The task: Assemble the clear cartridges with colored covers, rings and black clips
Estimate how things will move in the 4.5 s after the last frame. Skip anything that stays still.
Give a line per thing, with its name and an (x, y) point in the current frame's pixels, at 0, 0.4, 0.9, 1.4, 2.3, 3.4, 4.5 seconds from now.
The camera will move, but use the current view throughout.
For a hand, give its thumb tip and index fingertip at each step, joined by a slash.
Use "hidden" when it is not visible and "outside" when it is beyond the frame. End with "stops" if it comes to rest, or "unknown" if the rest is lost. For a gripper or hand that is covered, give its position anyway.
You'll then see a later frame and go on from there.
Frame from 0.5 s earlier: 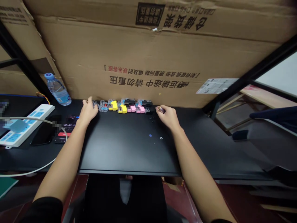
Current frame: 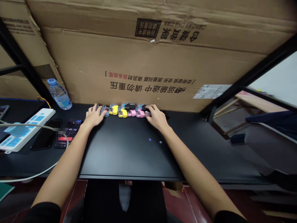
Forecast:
clear ink cartridge: (141, 107) (140, 108) (134, 117) (132, 118) (129, 127) (126, 124) (127, 123)
purple pen-like pick tool: (155, 116) (150, 118) (143, 121) (139, 124) (145, 118) (146, 122) (147, 120)
left hand: (106, 110)/(103, 107) (110, 112)/(107, 106) (128, 119)/(130, 110) (130, 120)/(131, 113) (131, 129)/(138, 120) (133, 133)/(132, 126) (134, 131)/(132, 124)
right hand: (147, 114)/(145, 107) (145, 109)/(141, 105) (135, 122)/(134, 117) (134, 123)/(133, 113) (138, 118)/(139, 119) (139, 114)/(138, 123) (137, 114)/(138, 123)

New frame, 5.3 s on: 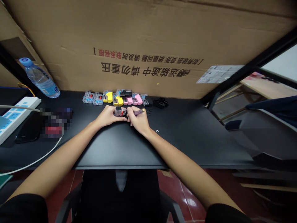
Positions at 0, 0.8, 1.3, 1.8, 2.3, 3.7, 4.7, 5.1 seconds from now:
clear ink cartridge: (120, 112) (119, 110) (119, 111) (119, 111) (114, 104) (116, 107) (117, 107) (122, 110)
purple pen-like pick tool: (137, 113) (138, 111) (138, 111) (138, 111) (145, 107) (139, 113) (153, 103) (146, 108)
black cartridge cover: (127, 115) (127, 113) (127, 113) (127, 114) (125, 105) (124, 109) (126, 109) (131, 116)
left hand: (128, 120)/(127, 113) (127, 117)/(126, 108) (127, 118)/(125, 111) (126, 118)/(126, 111) (124, 110)/(119, 104) (122, 112)/(121, 103) (123, 113)/(121, 102) (126, 115)/(126, 109)
right hand: (127, 107)/(130, 117) (130, 108)/(131, 117) (129, 107)/(131, 116) (128, 108)/(132, 117) (135, 101)/(136, 111) (129, 109)/(130, 116) (149, 103)/(149, 108) (139, 101)/(138, 109)

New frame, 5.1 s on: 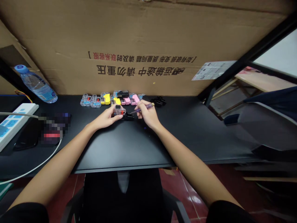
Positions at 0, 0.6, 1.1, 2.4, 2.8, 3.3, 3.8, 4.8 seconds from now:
clear ink cartridge: (119, 111) (124, 116) (122, 112) (119, 109) (117, 108) (118, 109) (118, 107) (116, 110)
purple pen-like pick tool: (143, 108) (139, 111) (138, 112) (132, 117) (129, 118) (130, 118) (130, 114) (163, 101)
black cartridge cover: (129, 117) (132, 119) (129, 116) (122, 116) (121, 116) (121, 116) (122, 114) (156, 105)
left hand: (123, 116)/(124, 110) (129, 121)/(126, 119) (126, 117)/(119, 117) (119, 112)/(120, 105) (118, 111)/(118, 104) (118, 112)/(119, 104) (119, 112)/(118, 107) (119, 112)/(118, 107)
right hand: (136, 101)/(136, 110) (131, 107)/(136, 116) (131, 109)/(131, 115) (125, 117)/(122, 116) (125, 116)/(121, 115) (126, 115)/(122, 115) (129, 114)/(124, 115) (159, 103)/(160, 105)

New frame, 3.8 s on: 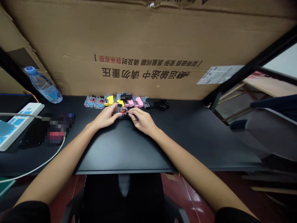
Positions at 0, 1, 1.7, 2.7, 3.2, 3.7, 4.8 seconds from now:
clear ink cartridge: (122, 110) (120, 113) (119, 122) (96, 112) (93, 111) stops
clear ink cartridge: (124, 97) (124, 97) (124, 97) (124, 97) (124, 97) (123, 97) (123, 118)
purple pen-like pick tool: (134, 118) (167, 105) (165, 102) (158, 104) hidden hidden (136, 115)
black cartridge cover: (126, 117) (160, 109) (158, 105) hidden hidden hidden hidden
left hand: (122, 114)/(122, 109) (122, 115)/(121, 110) (121, 118)/(121, 113) (98, 107)/(99, 107) (121, 117)/(123, 111) (120, 117)/(122, 112) (123, 110)/(125, 106)
right hand: (132, 118)/(128, 118) (163, 107)/(164, 109) (160, 101)/(158, 102) (152, 103)/(151, 105) (136, 110)/(130, 104) (130, 108)/(126, 102) (127, 115)/(125, 111)

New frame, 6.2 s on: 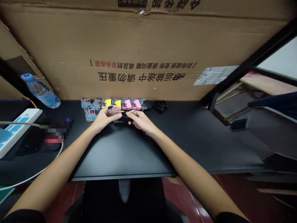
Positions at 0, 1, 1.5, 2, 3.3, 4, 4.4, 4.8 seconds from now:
clear ink cartridge: (116, 112) (119, 120) (118, 120) (119, 121) (119, 121) (118, 120) (117, 116) (115, 115)
purple pen-like pick tool: (135, 114) (141, 112) (140, 115) (140, 115) (140, 118) (135, 124) (142, 117) (137, 120)
left hand: (122, 115)/(121, 110) (126, 129)/(125, 120) (126, 130)/(126, 120) (126, 130)/(126, 122) (127, 130)/(127, 121) (127, 130)/(127, 121) (125, 123)/(122, 115) (124, 120)/(121, 113)
right hand: (124, 112)/(127, 120) (132, 104)/(130, 114) (131, 115)/(129, 118) (133, 116)/(129, 119) (133, 117)/(130, 122) (127, 123)/(125, 129) (134, 115)/(130, 119) (131, 118)/(127, 123)

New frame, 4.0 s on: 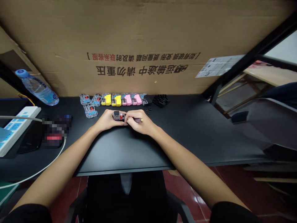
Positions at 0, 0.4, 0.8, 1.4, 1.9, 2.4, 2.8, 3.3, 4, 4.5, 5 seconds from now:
clear ink cartridge: (119, 116) (117, 112) (116, 111) (116, 111) (116, 111) (116, 111) (116, 110) (117, 111) (112, 107) (111, 106) (109, 104)
purple pen-like pick tool: (136, 120) (143, 112) (138, 115) (137, 115) (138, 114) (138, 115) (139, 114) (138, 115) (138, 114) (142, 109) (135, 114)
left hand: (128, 125)/(127, 116) (126, 119)/(123, 111) (125, 116)/(121, 108) (125, 116)/(122, 109) (125, 117)/(122, 109) (124, 117)/(122, 109) (124, 115)/(122, 109) (125, 115)/(123, 110) (122, 110)/(119, 106) (120, 109)/(116, 102) (119, 107)/(113, 101)
right hand: (128, 118)/(127, 125) (135, 110)/(131, 115) (132, 113)/(128, 118) (131, 114)/(128, 118) (132, 114)/(131, 119) (132, 115)/(131, 119) (132, 113)/(130, 118) (130, 115)/(127, 120) (129, 115)/(127, 118) (135, 108)/(133, 110) (128, 114)/(126, 116)

